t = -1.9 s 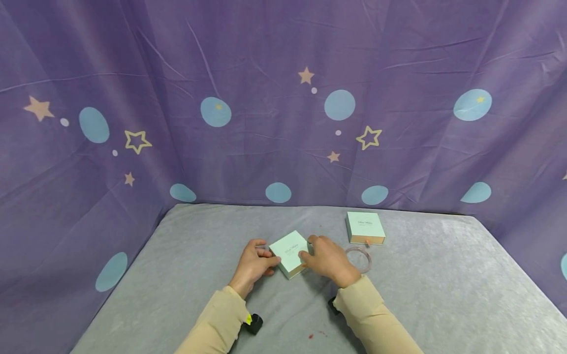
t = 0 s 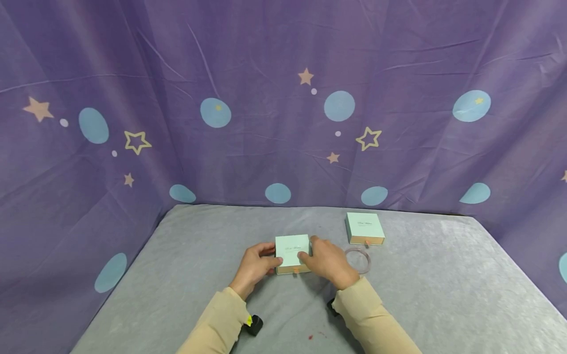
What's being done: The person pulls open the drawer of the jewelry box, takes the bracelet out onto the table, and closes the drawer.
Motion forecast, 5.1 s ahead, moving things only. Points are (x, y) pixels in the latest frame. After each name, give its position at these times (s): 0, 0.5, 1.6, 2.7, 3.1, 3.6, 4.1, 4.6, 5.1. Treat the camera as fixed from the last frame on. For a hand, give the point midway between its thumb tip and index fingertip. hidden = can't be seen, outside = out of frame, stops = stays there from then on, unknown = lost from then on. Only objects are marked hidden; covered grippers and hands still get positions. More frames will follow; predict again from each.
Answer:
left hand: (272, 252) (273, 253) (273, 251) (273, 250) (269, 248) (281, 237) (307, 229) (337, 226) (344, 223)
right hand: (299, 247) (299, 253) (299, 253) (300, 249) (303, 243) (311, 239) (327, 234) (348, 225) (362, 221)

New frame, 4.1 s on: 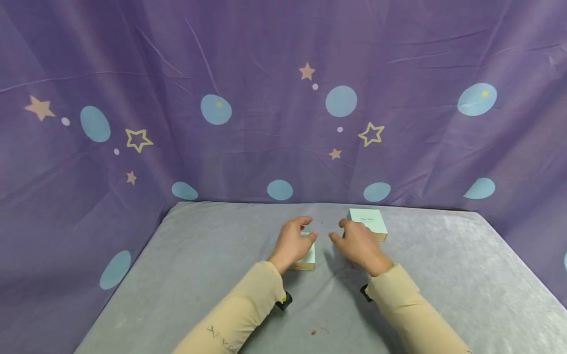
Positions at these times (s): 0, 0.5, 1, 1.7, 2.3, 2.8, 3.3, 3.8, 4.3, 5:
mint green jewelry box: (368, 223) (368, 223) (365, 223) (366, 222) (366, 223) (366, 223) (368, 224) (372, 226) (375, 227) (380, 230)
left hand: (309, 226) (339, 223) (346, 219) (348, 220) (349, 223) (350, 222) (352, 222) (356, 225) (359, 227) (363, 228)
right hand: (329, 231) (350, 221) (364, 217) (367, 216) (369, 221) (369, 223) (371, 224) (375, 225) (378, 227) (383, 229)

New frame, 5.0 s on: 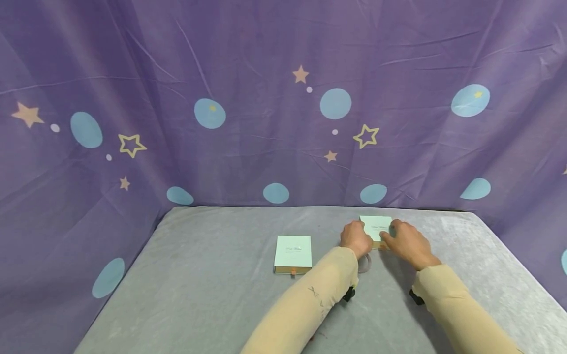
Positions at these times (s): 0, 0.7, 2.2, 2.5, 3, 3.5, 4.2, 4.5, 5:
mint green jewelry box: (377, 232) (382, 235) (388, 243) (389, 245) (391, 248) (392, 251) (396, 255) stops
left hand: (360, 230) (364, 234) (371, 245) (372, 246) (374, 250) (377, 252) (379, 257) (376, 249) (373, 237)
right hand: (380, 231) (385, 235) (391, 243) (392, 244) (394, 247) (396, 249) (400, 252) (403, 252) (407, 256)

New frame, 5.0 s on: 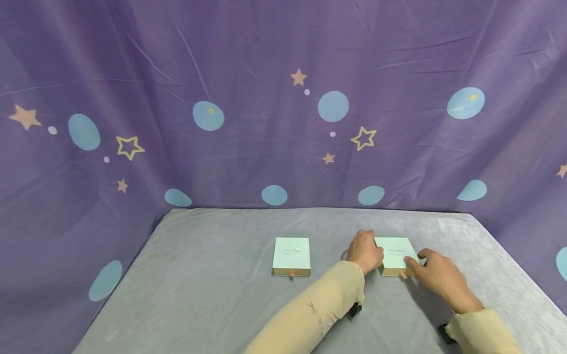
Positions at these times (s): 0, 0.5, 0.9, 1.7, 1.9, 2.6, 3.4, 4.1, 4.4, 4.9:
mint green jewelry box: (396, 256) (396, 256) (398, 259) (401, 266) (402, 268) (403, 275) (402, 283) (400, 289) (399, 292) (395, 294)
left hand: (371, 239) (373, 241) (376, 244) (380, 256) (381, 258) (381, 265) (380, 273) (379, 278) (378, 281) (375, 283)
right hand: (405, 257) (405, 256) (405, 260) (407, 267) (407, 268) (407, 273) (406, 280) (403, 282) (402, 284) (397, 285)

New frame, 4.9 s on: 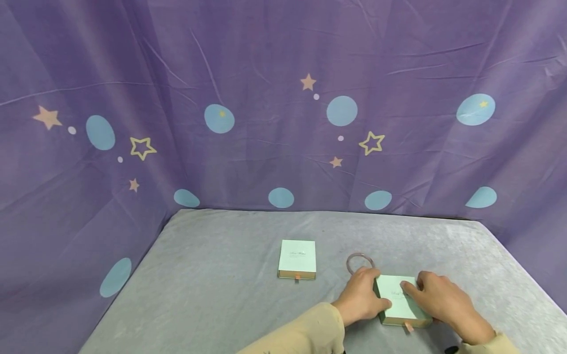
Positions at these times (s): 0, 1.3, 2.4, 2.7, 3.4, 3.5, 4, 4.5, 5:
mint green jewelry box: (401, 300) (392, 302) (386, 303) (384, 304) (378, 305) (377, 305) (373, 306) (368, 306) (364, 307)
left hand: (381, 288) (371, 289) (365, 290) (362, 290) (356, 292) (356, 292) (351, 293) (346, 293) (340, 294)
right hand: (404, 291) (392, 291) (385, 287) (384, 287) (378, 288) (377, 288) (373, 290) (368, 291) (365, 298)

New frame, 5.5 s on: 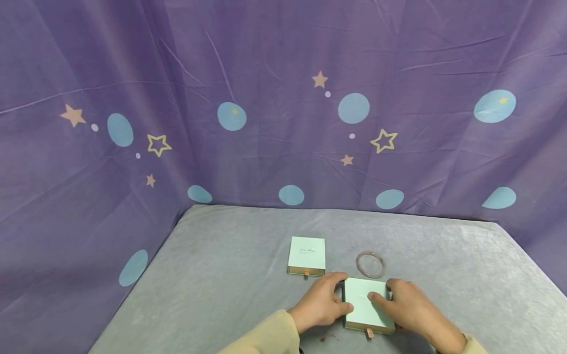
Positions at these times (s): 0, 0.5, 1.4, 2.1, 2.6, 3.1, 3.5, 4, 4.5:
mint green jewelry box: (368, 305) (362, 304) (353, 304) (344, 304) (336, 304) (330, 304) (324, 303) (316, 302) (309, 302)
left hand: (345, 292) (338, 292) (329, 291) (320, 291) (313, 291) (307, 291) (302, 290) (294, 290) (287, 290)
right hand: (370, 298) (364, 299) (354, 299) (346, 299) (339, 298) (333, 299) (328, 300) (320, 299) (313, 298)

